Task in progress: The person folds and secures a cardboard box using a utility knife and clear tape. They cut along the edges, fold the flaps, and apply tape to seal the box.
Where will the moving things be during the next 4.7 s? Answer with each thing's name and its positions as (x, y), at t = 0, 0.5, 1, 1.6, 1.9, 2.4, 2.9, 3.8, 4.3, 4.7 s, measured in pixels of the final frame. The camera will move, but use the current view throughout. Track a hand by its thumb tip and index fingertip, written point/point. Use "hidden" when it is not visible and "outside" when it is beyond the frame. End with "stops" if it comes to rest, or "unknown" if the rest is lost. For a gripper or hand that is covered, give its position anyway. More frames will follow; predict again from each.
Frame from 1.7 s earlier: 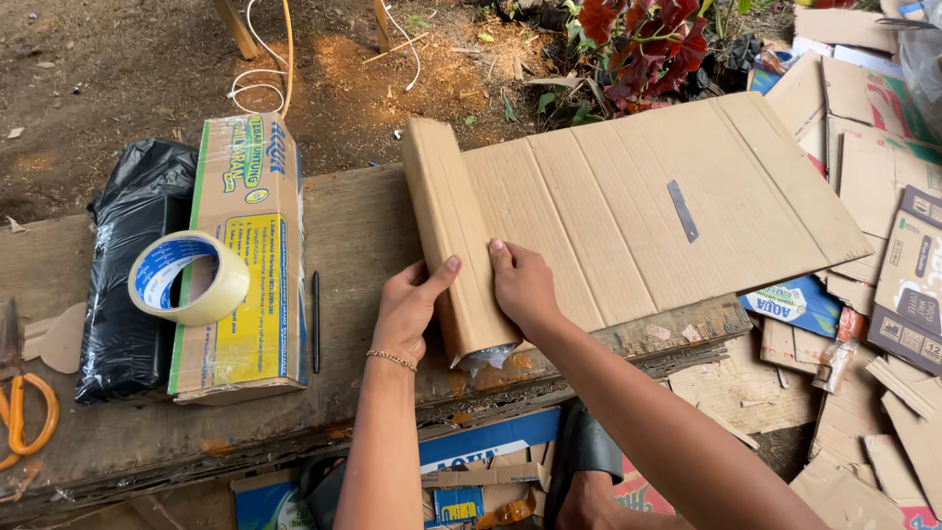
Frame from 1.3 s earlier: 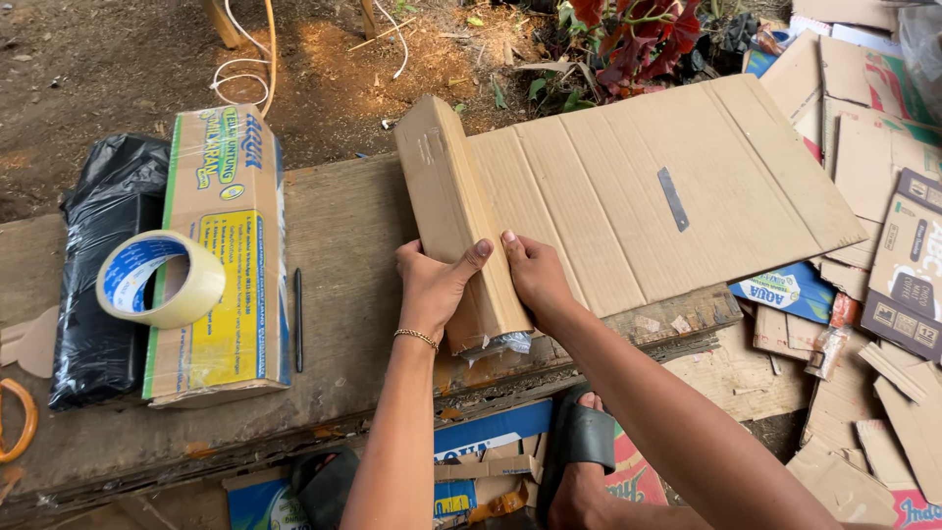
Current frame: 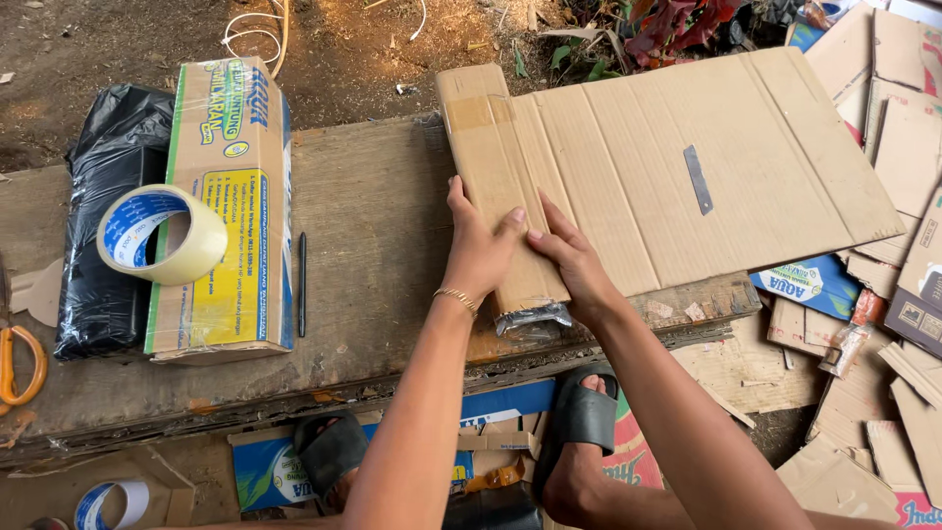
brown creased cardboard sheet: (655, 180) (619, 201) (602, 197) (597, 204) (597, 200) (593, 199) (606, 198) (603, 189) stops
metal utility knife blade: (698, 180) (698, 180) (698, 180) (647, 182) (603, 239) (599, 184) (563, 82) (488, 95) (472, 107) (476, 107)
left hand: (522, 207)/(450, 172) (454, 237)/(418, 192) (459, 239)/(469, 194) (470, 231)/(453, 182) (464, 229)/(450, 184) (456, 232)/(448, 186) (451, 239)/(440, 194) (460, 240)/(449, 193) stops
right hand: (534, 234)/(535, 194) (487, 248)/(491, 209) (479, 252)/(479, 214) (628, 203)/(642, 195) (588, 256)/(591, 249) (550, 216)/(557, 206) (460, 156)/(462, 159) (456, 149)/(450, 146) stops

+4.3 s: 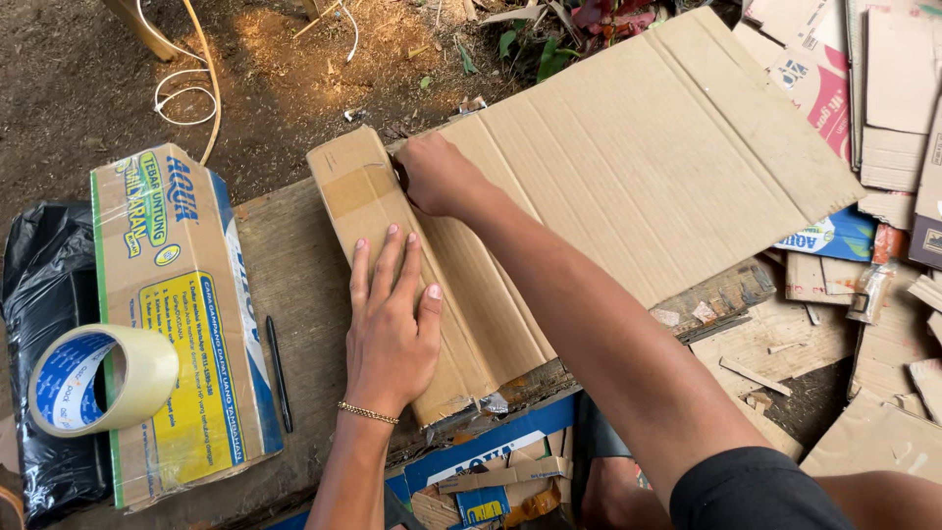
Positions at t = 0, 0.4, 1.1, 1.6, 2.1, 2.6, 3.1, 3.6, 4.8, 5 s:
metal utility knife blade: (399, 172) (400, 173) (395, 166) (394, 168) (402, 181) (415, 211) (440, 257) (467, 311) (520, 409) (565, 316)
left hand: (433, 287)/(413, 235) (432, 288)/(412, 237) (433, 289)/(411, 239) (432, 285)/(411, 236) (432, 280)/(410, 235) (428, 275)/(409, 228) (427, 267)/(408, 220) (421, 260)/(402, 213) (432, 251)/(402, 204) (431, 246)/(330, 250)
right hand: (415, 176)/(411, 173) (411, 179)/(406, 173) (410, 174)/(403, 173) (412, 176)/(409, 173) (418, 184)/(416, 183) (422, 211)/(430, 207) (447, 254)/(456, 253) (478, 302)/(471, 301) (533, 395)/(528, 387) (585, 322)/(563, 295)

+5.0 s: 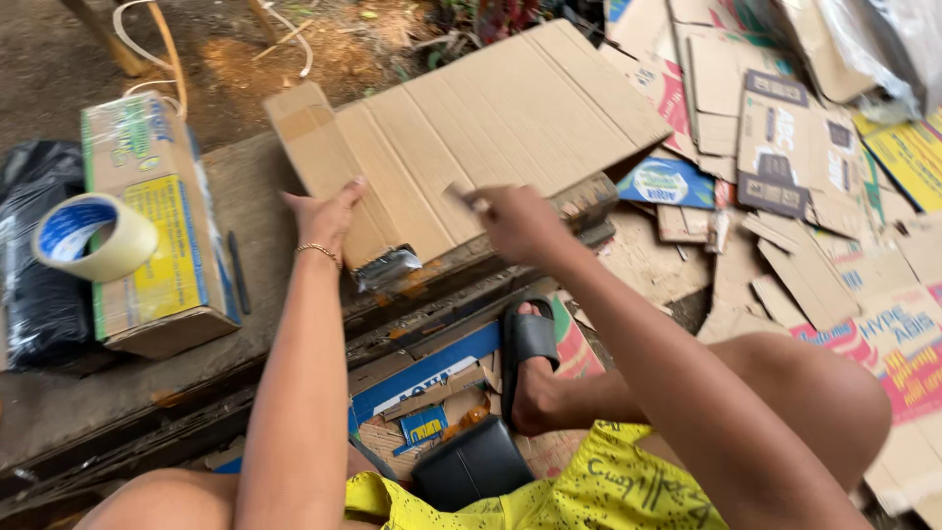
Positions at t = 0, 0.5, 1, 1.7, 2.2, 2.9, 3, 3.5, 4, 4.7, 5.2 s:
brown creased cardboard sheet: (464, 144) (474, 142) (469, 146) (475, 149) (485, 139) (495, 138) (492, 133) (498, 127) (473, 147) stops
metal utility knife blade: (462, 197) (482, 147) (482, 147) (482, 147) (482, 147) (482, 147) (482, 147) (482, 147) (482, 147) (474, 195) (436, 159)
left hand: (366, 170)/(285, 185) (373, 178)/(342, 179) (307, 183)/(334, 176) (331, 181)/(353, 194) (400, 181)/(377, 182) (432, 186)/(357, 178) (432, 179)/(352, 165) (446, 173)/(363, 154) (390, 194)/(372, 148) (391, 203)/(352, 159) (391, 200)/(349, 155)
right hand: (484, 217)/(469, 203) (385, 170)/(405, 200) (370, 169)/(391, 198) (402, 168)/(415, 199) (419, 170)/(440, 168) (440, 172)/(454, 171) (437, 151)/(431, 157) (435, 148)/(430, 165) (379, 169)/(383, 164) (517, 254)/(506, 203) (474, 199)/(479, 195)

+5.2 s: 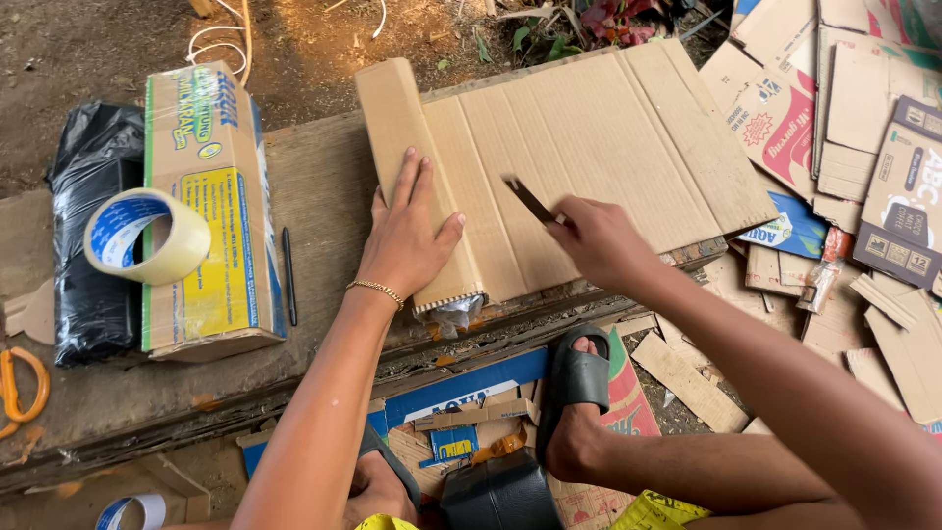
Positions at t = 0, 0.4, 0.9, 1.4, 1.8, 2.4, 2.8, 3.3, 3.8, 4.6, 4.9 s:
metal utility knife blade: (531, 202) (443, 114) (426, 108) (426, 104) (425, 106) (459, 131) (487, 96) (495, 149) (519, 159) (535, 143) (482, 121)
right hand: (552, 228)/(559, 222) (443, 149)/(452, 135) (439, 144)/(429, 127) (438, 139)/(437, 122) (437, 136)/(433, 131) (474, 142)/(466, 127) (496, 126)/(494, 94) (552, 112)/(563, 127) (533, 139)/(510, 132) (559, 159)/(564, 151) (506, 132)/(509, 129)

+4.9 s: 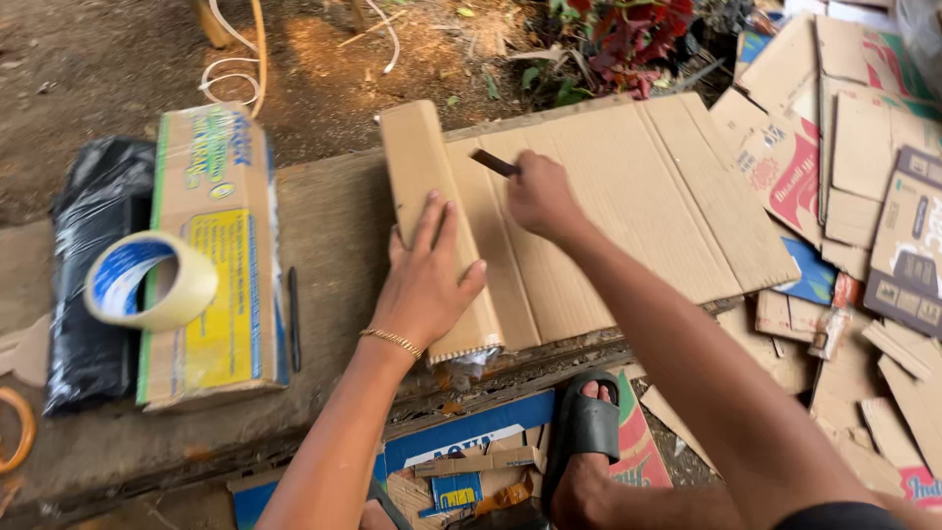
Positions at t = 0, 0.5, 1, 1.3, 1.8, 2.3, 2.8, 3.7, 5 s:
metal utility knife blade: (495, 163) (456, 152) (508, 133) (511, 130) (485, 136) (451, 154) (449, 149) (461, 141) (473, 153)
right hand: (518, 173)/(520, 170) (464, 174)/(465, 157) (509, 143)/(501, 149) (516, 141)/(509, 149) (493, 148)/(483, 150) (505, 170)/(522, 135) (459, 172)/(485, 163) (458, 203)/(457, 75) (482, 164)/(488, 161)

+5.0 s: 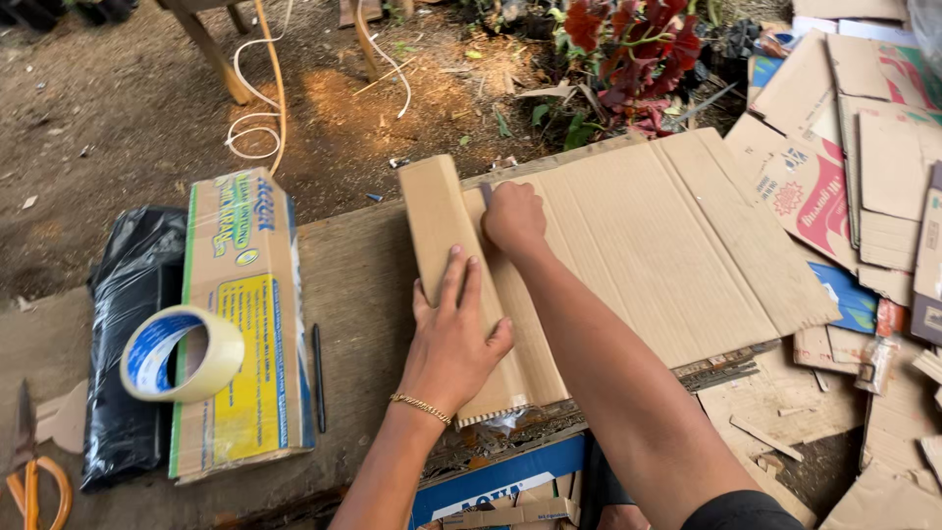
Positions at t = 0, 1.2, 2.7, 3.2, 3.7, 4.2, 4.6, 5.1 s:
metal utility knife blade: (487, 196) (526, 202) (526, 202) (526, 202) (526, 202) (526, 202) (521, 200) (489, 189)
left hand: (506, 323)/(468, 260) (422, 352)/(416, 286) (475, 270)/(454, 267) (401, 356)/(421, 298) (484, 293)/(428, 274) (493, 292)/(437, 280) (494, 296)/(437, 284) (492, 299)/(433, 289)
right hand: (497, 206)/(503, 203) (492, 340)/(489, 271) (491, 347)/(487, 280) (494, 341)/(487, 279) (497, 344)/(491, 298) (501, 338)/(493, 305) (536, 215)/(548, 206) (492, 217)/(495, 204)

